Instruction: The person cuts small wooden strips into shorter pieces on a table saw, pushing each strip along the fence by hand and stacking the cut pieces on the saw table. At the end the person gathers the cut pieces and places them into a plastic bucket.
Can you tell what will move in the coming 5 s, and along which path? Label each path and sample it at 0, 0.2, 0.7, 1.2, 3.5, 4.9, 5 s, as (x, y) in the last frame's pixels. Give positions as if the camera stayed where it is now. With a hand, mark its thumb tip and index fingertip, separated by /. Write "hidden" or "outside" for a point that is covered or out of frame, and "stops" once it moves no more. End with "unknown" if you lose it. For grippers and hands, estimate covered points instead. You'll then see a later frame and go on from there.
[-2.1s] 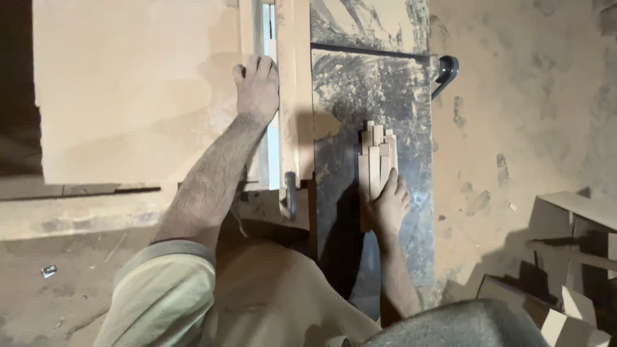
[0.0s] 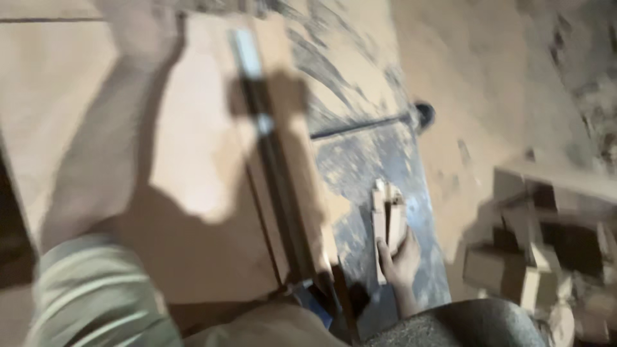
bundle of wooden strips: (389, 224) (383, 223) (378, 205) (375, 201) (366, 241) (375, 225) (375, 226)
small wooden strip: hidden hidden hidden hidden (348, 259) (281, 212) (279, 205)
left hand: (174, 15)/(161, 4) (228, 108)/(225, 99) (360, 242)/(353, 227) (360, 243)/(357, 210) unknown
right hand: (379, 242)/(404, 226) (381, 240)/(403, 224) (367, 230)/(395, 207) (364, 225)/(389, 198) (372, 269)/(390, 248) (375, 250)/(391, 231) (374, 251)/(391, 232)

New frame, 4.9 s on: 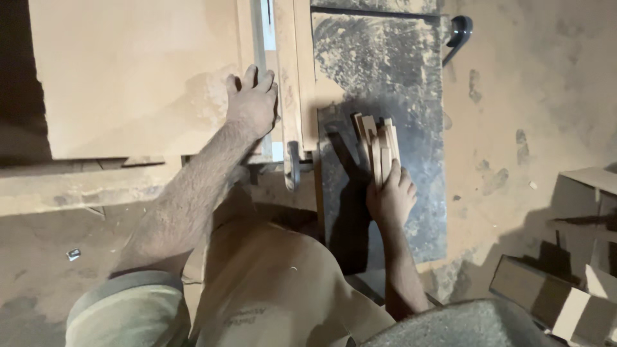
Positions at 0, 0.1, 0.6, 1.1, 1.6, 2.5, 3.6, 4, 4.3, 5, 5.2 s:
bundle of wooden strips: (379, 151) (379, 153) (377, 164) (385, 151) (385, 150) (388, 137) (383, 153) (384, 161) (383, 156) (390, 164) (383, 166)
small wooden strip: (276, 108) (275, 101) (270, 42) hidden hidden hidden hidden hidden hidden hidden hidden
small wooden strip: hidden hidden hidden hidden (365, 125) (272, 71) (272, 58) (270, 33) hidden hidden hidden
left hand: (275, 116)/(272, 85) (273, 107)/(270, 76) (269, 49)/(266, 14) outside (367, 149)/(378, 145) (277, 99)/(272, 88) (272, 85)/(265, 34) (270, 37)/outside outside (343, 150)/(356, 142) (324, 152)/(335, 147)
right hand: (374, 180)/(396, 161) (373, 182)/(396, 162) (372, 193)/(400, 170) (379, 175)/(395, 174) (386, 180)/(409, 158) (362, 161)/(395, 136) (365, 180)/(392, 159) (366, 186)/(392, 167) (366, 181)/(395, 163) (367, 186)/(398, 171) (355, 188)/(388, 170)

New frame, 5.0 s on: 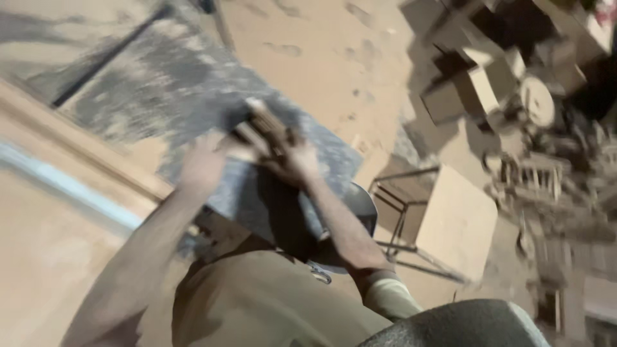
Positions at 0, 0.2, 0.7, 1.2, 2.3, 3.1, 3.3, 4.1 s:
bundle of wooden strips: (262, 133) (259, 141) (232, 132) (241, 133) (244, 132) (251, 135) (253, 137) (279, 125)
small wooden strip: hidden (234, 173) (226, 185) (95, 211) (77, 154) hidden hidden hidden
small wooden strip: hidden (236, 163) (208, 166) (219, 158) (224, 156) (236, 157) (234, 159) (53, 192)
left hand: (221, 160)/(224, 145) (207, 178)/(212, 166) (210, 190)/(209, 177) (127, 230)/(111, 227) (90, 167)/(66, 151) outside unknown
right hand: (266, 164)/(274, 131) (259, 177)/(265, 139) (236, 169)/(235, 134) (249, 167)/(247, 129) (257, 159)/(255, 129) (259, 165)/(262, 132) (259, 167)/(264, 132) (275, 154)/(287, 126)

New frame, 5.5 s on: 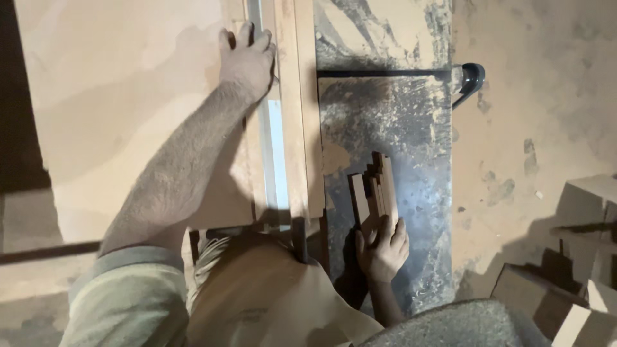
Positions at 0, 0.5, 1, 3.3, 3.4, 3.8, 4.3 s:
bundle of wooden strips: (376, 196) (378, 193) (393, 207) (390, 220) (388, 218) (395, 214) (390, 195)
small wooden strip: hidden hidden hidden (373, 231) (371, 231) (372, 234) (261, 145)
right hand: (359, 231)/(391, 217) (371, 226)/(394, 213) (381, 240)/(402, 229) (384, 257)/(398, 246) (385, 256)/(397, 246) (389, 247)/(409, 241) (383, 226)/(390, 219)

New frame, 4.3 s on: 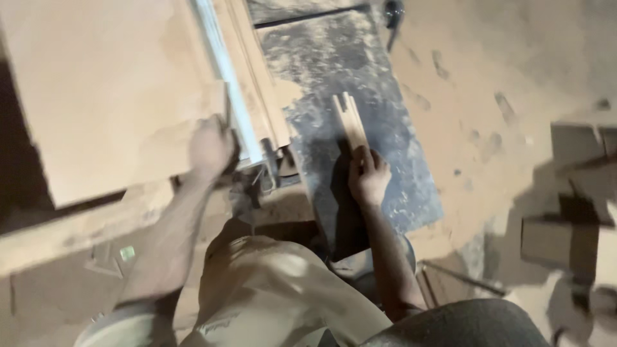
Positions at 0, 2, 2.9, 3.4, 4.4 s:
bundle of wooden strips: (352, 127) (342, 158) (342, 156) (340, 163) (354, 191)
small wooden strip: hidden hidden (229, 107) (247, 112) (228, 37)
left hand: (232, 129)/(224, 126) (246, 69)/(242, 47) (248, 130)/(241, 115) (252, 138)/(243, 107) (217, 19)/(211, 19)
right hand: (355, 160)/(360, 150) (347, 187)/(358, 178) (349, 187)/(355, 172) (353, 193)/(357, 179) (362, 217)/(369, 203)

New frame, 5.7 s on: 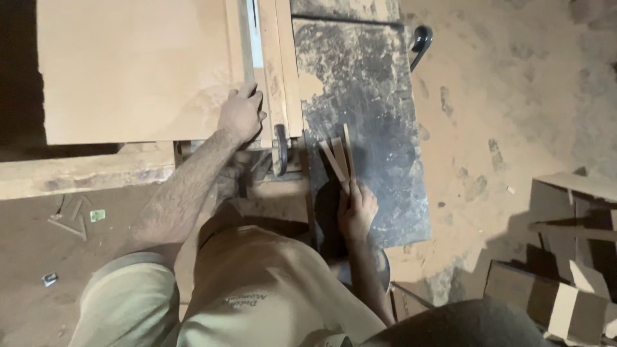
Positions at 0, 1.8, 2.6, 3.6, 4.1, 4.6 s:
bundle of wooden strips: (340, 159) (353, 156) (347, 165) (348, 189) (350, 195) (354, 178)
small wooden strip: hidden hidden (261, 94) (260, 60) (261, 22) hidden
left hand: (263, 116)/(259, 99) (316, 143)/(321, 124) (264, 113)/(260, 96) (259, 66)/(254, 39) (256, 17)/outside (267, 84)/(276, 79)
right hand: (345, 190)/(352, 179) (339, 184)/(345, 176) (350, 190)/(357, 184) (346, 212)/(361, 202) (347, 219)/(361, 208) (343, 202)/(348, 197)

